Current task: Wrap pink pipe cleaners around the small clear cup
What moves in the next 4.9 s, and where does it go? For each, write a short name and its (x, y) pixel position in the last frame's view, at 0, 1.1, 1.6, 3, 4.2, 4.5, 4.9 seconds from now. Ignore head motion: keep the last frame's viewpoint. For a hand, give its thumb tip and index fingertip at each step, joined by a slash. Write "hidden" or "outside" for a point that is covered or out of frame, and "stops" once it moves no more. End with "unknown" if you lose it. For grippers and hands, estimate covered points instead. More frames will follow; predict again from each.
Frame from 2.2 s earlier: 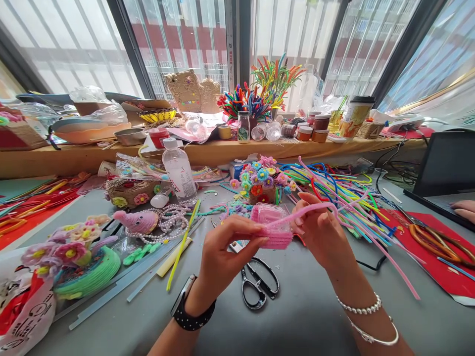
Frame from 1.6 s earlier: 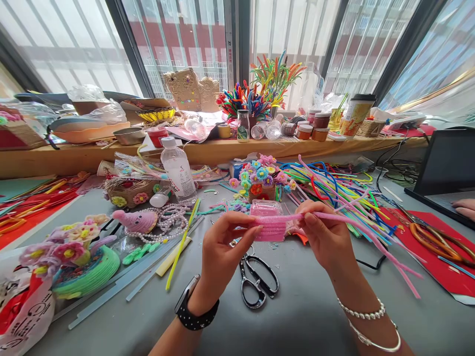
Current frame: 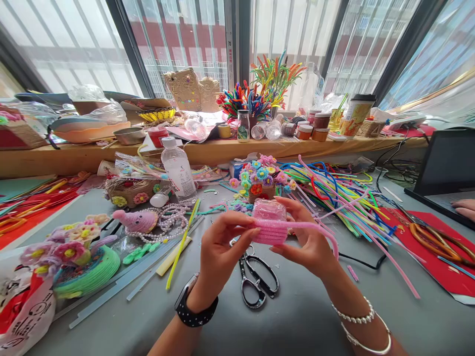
small clear cup wrapped in pink: (269, 222) (228, 206) (243, 224) (246, 208) (243, 206) stops
pink pipe cleaner: (306, 226) (217, 281) (219, 282) (196, 227) (195, 228) stops
left hand: (254, 230)/(252, 225) (211, 195)/(229, 200) (228, 203)/(255, 219) (255, 222)/(241, 196) (244, 215)/(237, 197) stops

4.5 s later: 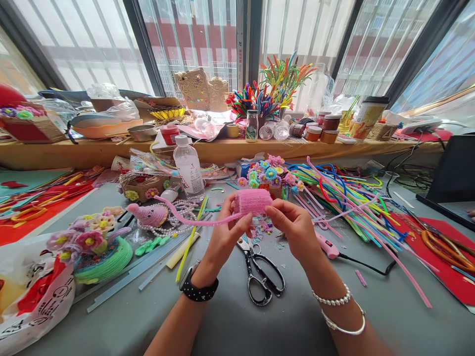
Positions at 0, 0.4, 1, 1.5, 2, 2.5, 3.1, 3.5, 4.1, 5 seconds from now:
small clear cup wrapped in pink: (253, 205) (253, 204) (253, 204) (253, 203) (254, 202) (261, 216) (253, 207) (254, 206) (255, 212) (259, 205)
pink pipe cleaner: (207, 223) (205, 224) (205, 225) (205, 222) (223, 186) (250, 190) (259, 180) (290, 175) (298, 199) (305, 196)
left hand: (254, 213)/(247, 196) (253, 212)/(247, 195) (253, 212)/(250, 199) (256, 214)/(248, 193) (250, 209)/(254, 198) (251, 212)/(268, 203) (255, 213)/(250, 191) (255, 221)/(245, 189) (263, 221)/(251, 191) (257, 219)/(247, 186)
right hand: (265, 208)/(266, 218) (265, 210)/(267, 219) (265, 210)/(267, 219) (266, 210)/(268, 219) (277, 204)/(274, 205) (268, 233)/(265, 197) (257, 226)/(262, 193) (257, 229)/(266, 196) (285, 204)/(277, 201) (285, 200)/(281, 200)

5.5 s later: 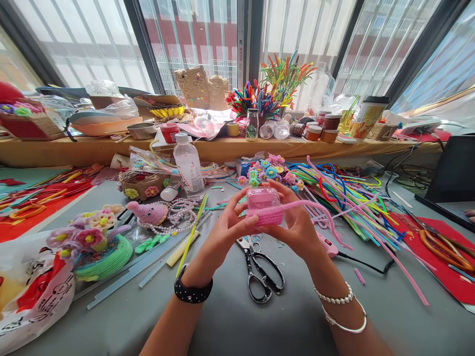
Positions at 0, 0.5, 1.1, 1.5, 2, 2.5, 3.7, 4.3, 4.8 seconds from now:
small clear cup wrapped in pink: (263, 207) (264, 205) (264, 205) (267, 203) (236, 199) (245, 221) (274, 185) (256, 198) (258, 201)
pink pipe cleaner: (306, 203) (303, 204) (306, 206) (306, 204) (279, 214) (238, 282) (223, 198) (204, 217) (208, 223)
left hand: (258, 214)/(252, 189) (249, 210)/(241, 199) (250, 209)/(240, 200) (249, 207)/(243, 196) (215, 189)/(238, 187) (230, 193)/(251, 205) (257, 211)/(260, 209) (260, 221)/(242, 180) (262, 222)/(247, 184)
right hand: (257, 228)/(268, 182) (257, 225)/(269, 183) (256, 224)/(268, 184) (257, 220)/(272, 182) (251, 231)/(263, 184) (264, 218)/(259, 204) (275, 204)/(278, 205) (278, 208)/(268, 209) (272, 207)/(270, 212)

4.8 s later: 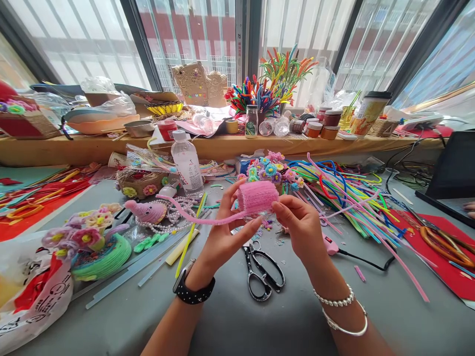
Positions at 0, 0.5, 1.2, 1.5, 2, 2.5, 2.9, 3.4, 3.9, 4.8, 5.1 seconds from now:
left hand: (261, 220)/(246, 182) (257, 213)/(244, 183) (257, 215)/(244, 184) (256, 214)/(244, 186) (258, 215)/(247, 188) (256, 215)/(247, 188) (255, 215)/(248, 189) (255, 214)/(248, 189) (259, 217)/(251, 190) stops
right hand: (271, 205)/(270, 210) (267, 208)/(269, 213) (266, 208)/(268, 214) (267, 208)/(267, 214) (268, 208)/(269, 216) (268, 209)/(270, 218) (268, 209)/(270, 217) (264, 212)/(264, 218) (262, 214)/(253, 212) (263, 216)/(254, 208) (263, 217)/(254, 206)

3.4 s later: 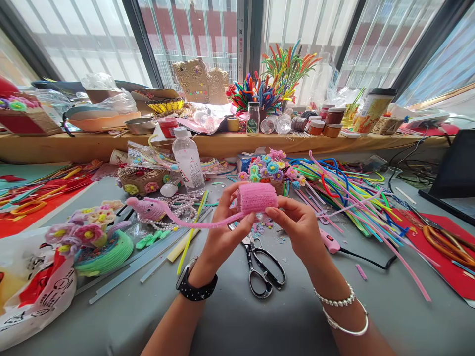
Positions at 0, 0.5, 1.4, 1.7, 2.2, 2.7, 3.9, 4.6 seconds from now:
pink pipe cleaner: (204, 225) (207, 223) (207, 223) (207, 224) (207, 226) (207, 223) (208, 220) (210, 213)
right hand: (265, 210)/(266, 215) (264, 211)/(254, 209) (264, 214)/(255, 206) (265, 215)/(256, 204) (264, 215)/(255, 207) (273, 202)/(270, 207) (278, 200)/(275, 210) (282, 199)/(278, 212)

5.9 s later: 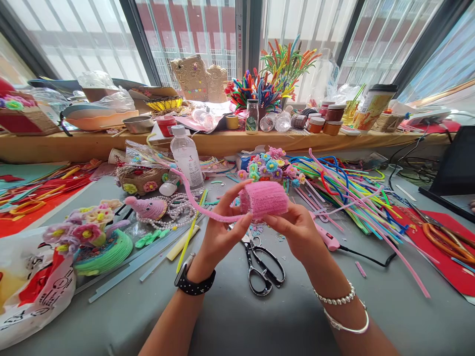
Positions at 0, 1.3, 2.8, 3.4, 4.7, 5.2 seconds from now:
small clear cup wrapped in pink: (264, 200) (262, 208) (257, 195) (253, 197) (164, 187) (191, 183)
pink pipe cleaner: (206, 212) (256, 192) (259, 178) (265, 170) (213, 159) (222, 156)
left hand: (253, 213)/(253, 183) (248, 198)/(261, 197) (245, 192)/(260, 188) (246, 198)/(250, 181) (178, 189)/(129, 184) (204, 182)/(187, 173)
right hand: (262, 216)/(254, 204) (256, 224)/(262, 192) (271, 205)/(271, 191) (257, 219)/(263, 189) (258, 208)/(257, 194) (258, 207)/(255, 197)

